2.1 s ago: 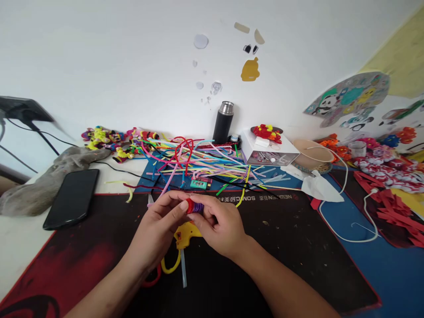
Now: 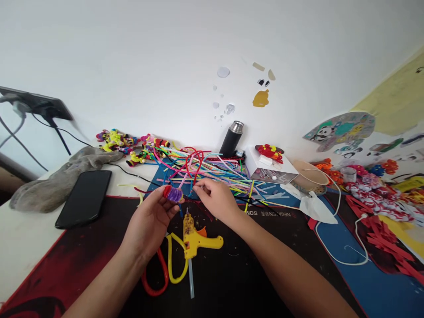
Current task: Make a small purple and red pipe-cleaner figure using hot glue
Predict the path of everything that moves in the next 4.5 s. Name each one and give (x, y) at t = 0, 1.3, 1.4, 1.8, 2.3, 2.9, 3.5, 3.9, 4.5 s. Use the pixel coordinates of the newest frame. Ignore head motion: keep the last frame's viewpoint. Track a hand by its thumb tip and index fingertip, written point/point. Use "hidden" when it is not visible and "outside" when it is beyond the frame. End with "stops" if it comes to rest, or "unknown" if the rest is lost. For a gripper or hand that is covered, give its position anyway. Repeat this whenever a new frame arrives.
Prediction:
purple and red pipe-cleaner figure: (174, 194) (178, 199) (179, 199) (184, 205) (178, 203) (178, 206) (183, 211) (183, 211) (203, 241)
long red pipe cleaner: (200, 162) (191, 162) (193, 163) (197, 176) (185, 178) (182, 176) (189, 163) (197, 161) (185, 177)
left hand: (164, 188)/(168, 187) (172, 191)/(174, 191) (173, 191)/(175, 191) (182, 194)/(188, 191) (176, 194)/(184, 190) (176, 195)/(182, 192) (181, 196)/(186, 196) (183, 193)/(187, 198) (214, 223)/(208, 230)
right hand: (194, 187)/(194, 190) (193, 156)/(200, 166) (195, 159)/(202, 169) (205, 173)/(210, 185) (189, 206)/(195, 211) (191, 173)/(191, 185) (182, 155)/(189, 163) (198, 152)/(203, 165) (197, 187)/(186, 203)

